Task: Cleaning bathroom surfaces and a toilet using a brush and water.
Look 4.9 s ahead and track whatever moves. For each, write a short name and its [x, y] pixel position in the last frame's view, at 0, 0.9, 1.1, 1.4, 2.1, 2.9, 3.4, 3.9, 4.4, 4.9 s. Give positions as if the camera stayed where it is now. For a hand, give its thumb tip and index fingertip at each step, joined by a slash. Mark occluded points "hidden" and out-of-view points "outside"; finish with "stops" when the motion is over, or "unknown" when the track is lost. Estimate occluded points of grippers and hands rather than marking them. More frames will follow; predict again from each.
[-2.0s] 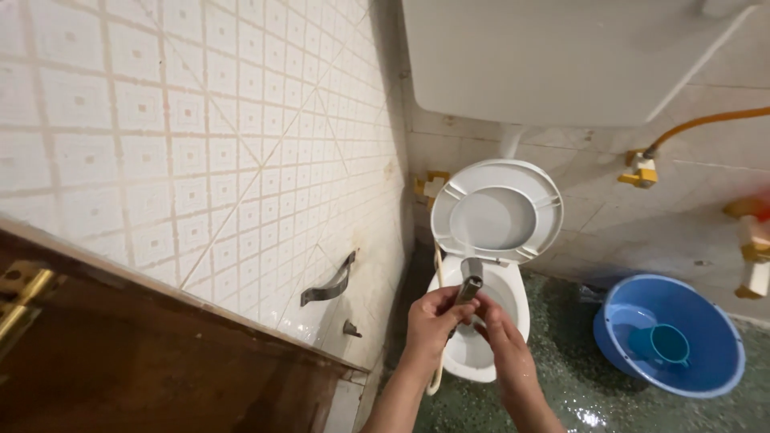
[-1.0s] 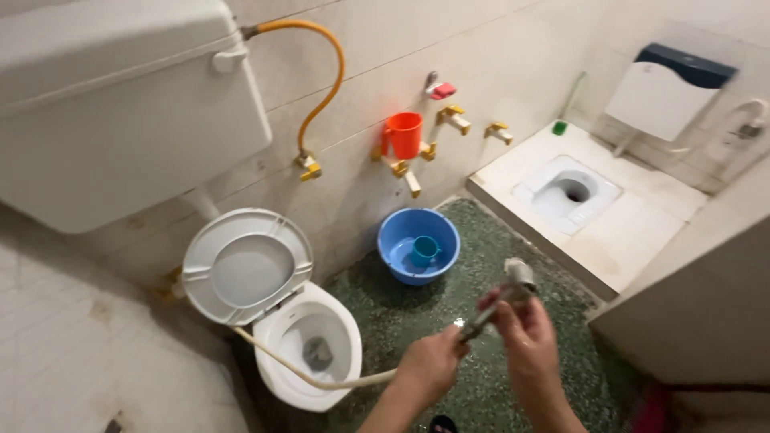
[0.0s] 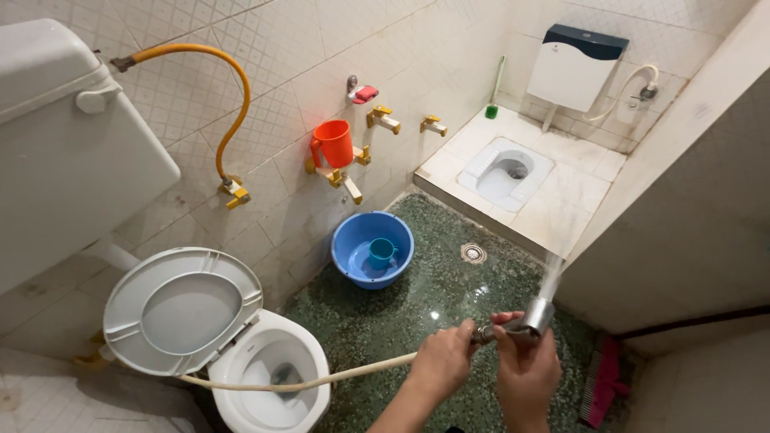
chrome bidet sprayer with hose: [517, 326] [473, 312] [468, 317] [465, 321] [414, 325] [436, 336] [469, 343] [470, 343] [474, 347] [453, 332]
left hand: [474, 341]/[466, 331] [447, 323]/[438, 328] [441, 333]/[433, 342] [437, 341]/[431, 346] [403, 353]/[400, 356] [411, 377]/[403, 368] [437, 377]/[429, 363] [438, 370]/[431, 359] [443, 373]/[437, 364] [428, 345]/[421, 344]
right hand: [499, 329]/[512, 316] [457, 318]/[462, 306] [452, 325]/[456, 312] [449, 331]/[452, 318] [403, 334]/[403, 326] [420, 341]/[426, 333] [453, 344]/[464, 337] [453, 346]/[465, 335] [455, 350]/[466, 338] [432, 339]/[442, 327]

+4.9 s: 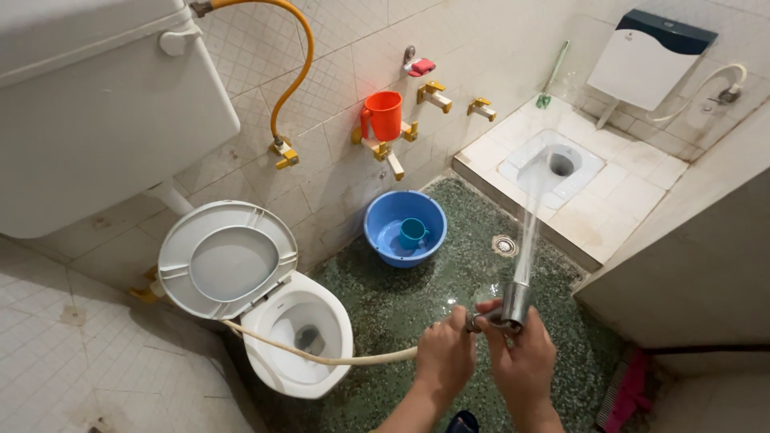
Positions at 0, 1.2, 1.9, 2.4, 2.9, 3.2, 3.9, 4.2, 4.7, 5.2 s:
chrome bidet sprayer with hose: [500, 315] [538, 294] [502, 284] [522, 285] [540, 253] [539, 273] [543, 179] [547, 182] [545, 197] [528, 215]
left hand: [469, 324]/[461, 323] [489, 324]/[484, 316] [469, 308]/[462, 304] [488, 284]/[480, 298] [487, 270]/[486, 260] [489, 297]/[484, 288] [514, 182]/[496, 182] [517, 186]/[499, 188] [516, 208]/[497, 207] [498, 223]/[481, 223]
right hand: [482, 318]/[493, 308] [523, 290]/[535, 286] [484, 287]/[495, 275] [499, 282]/[516, 273] [514, 252]/[533, 244] [518, 271]/[536, 263] [522, 168]/[542, 161] [525, 172]/[546, 168] [527, 192]/[547, 186] [509, 215]/[531, 208]

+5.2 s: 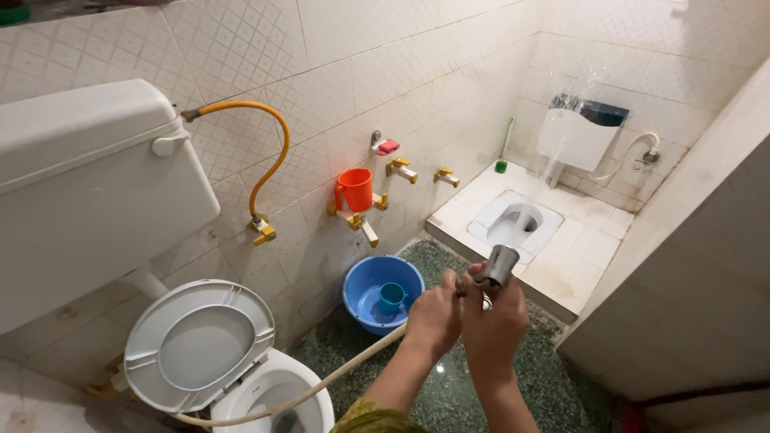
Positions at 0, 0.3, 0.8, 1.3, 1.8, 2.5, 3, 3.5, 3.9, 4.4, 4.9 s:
chrome bidet sprayer with hose: [486, 275] [484, 291] [476, 286] [482, 283] [516, 311] [456, 322] [341, 363] outside outside outside outside
left hand: [463, 284]/[448, 285] [464, 303]/[448, 300] [455, 302]/[439, 297] [448, 316]/[436, 310] [469, 344]/[464, 335] [437, 374]/[424, 369] outside outside outside outside outside
right hand: [467, 276]/[485, 269] [463, 290]/[479, 282] [459, 287]/[473, 279] [469, 283]/[479, 276] [506, 307]/[517, 302] [449, 321]/[450, 314] [340, 376]/[330, 365] outside outside outside outside

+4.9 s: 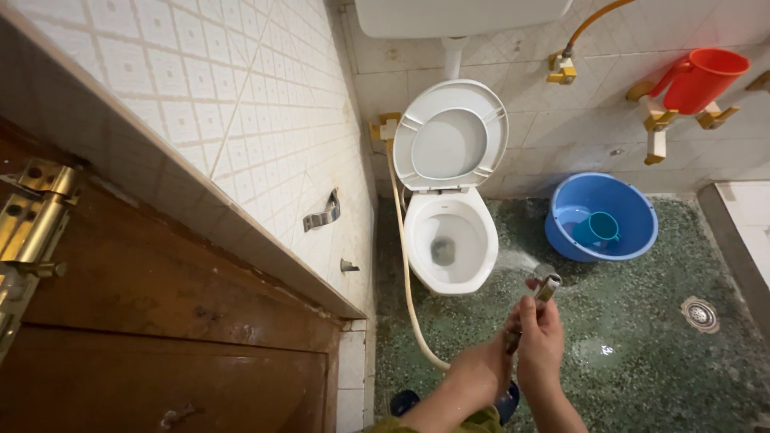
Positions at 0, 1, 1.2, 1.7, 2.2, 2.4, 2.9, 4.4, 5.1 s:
chrome bidet sprayer with hose: [537, 301] [546, 289] [583, 298] [665, 308] [706, 319] [697, 324] [672, 341] [416, 192] [349, 212]
left hand: [506, 361]/[505, 342] [506, 344]/[503, 335] [534, 352]/[530, 342] [635, 363]/[611, 361] [693, 347]/[669, 347] [687, 347]/[664, 346] [671, 356]/[648, 357] [411, 243]/[407, 242] [355, 262]/[350, 249]
right hand: [527, 299]/[525, 286] [544, 290]/[532, 274] [606, 299]/[576, 279] [692, 310]/[656, 295] [710, 323]/[687, 311] [699, 326]/[678, 315] [673, 343]/[653, 333] [426, 204]/[421, 189] [350, 218]/[349, 206]

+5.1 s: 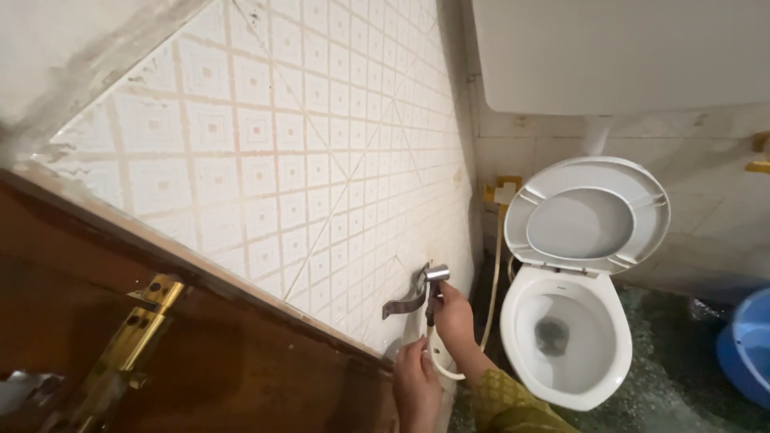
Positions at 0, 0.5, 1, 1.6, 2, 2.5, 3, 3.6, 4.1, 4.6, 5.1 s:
brown wooden door: [168, 349] [168, 349] [168, 349] [168, 349] [168, 349] [168, 349] [168, 349] [168, 349] [168, 349] outside outside
brass sliding door bolt: [130, 337] [130, 337] [130, 337] [130, 337] [130, 337] [130, 337] [130, 337] [130, 337] [130, 337] [150, 332] [158, 335]
left hand: [425, 355]/[424, 338] [532, 309]/[526, 292] outside outside outside [746, 130]/[722, 79] [744, 110]/[709, 66] [672, 172]/[633, 133] [235, 391]/[209, 378] [50, 351]/[65, 340] [67, 344]/[88, 339]
right hand: [433, 299]/[435, 285] [563, 270]/[569, 251] outside outside outside outside outside [757, 52]/outside [309, 361]/[316, 335] [170, 365]/[190, 345] [239, 351]/[240, 362]

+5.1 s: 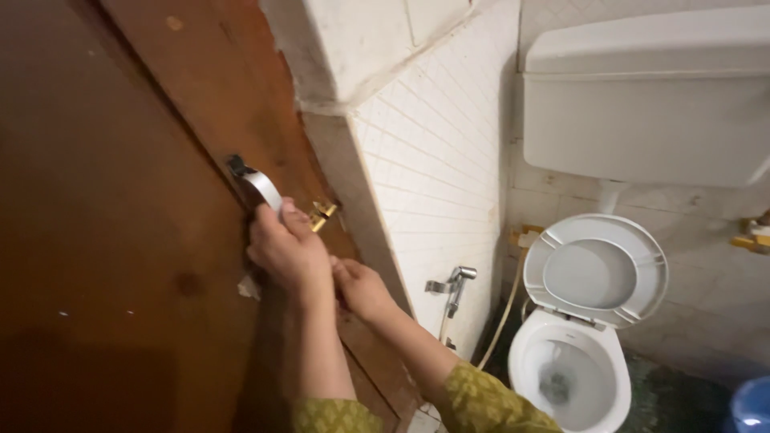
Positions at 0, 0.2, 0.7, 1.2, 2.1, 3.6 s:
brown wooden door: [162, 241] [212, 269] [579, 359] [369, 424] outside hidden
brass sliding door bolt: [318, 219] [330, 301] [330, 301] [330, 301] hidden hidden
left hand: [286, 203]/[290, 207] [299, 212]/[305, 216] [538, 316]/[515, 289] [431, 352]/[413, 358] [578, 391]/[548, 391] outside
right hand: [332, 265]/[326, 277] [376, 273]/[369, 292] [528, 363]/[524, 374] [561, 397]/[557, 401] [572, 385]/[570, 390] outside

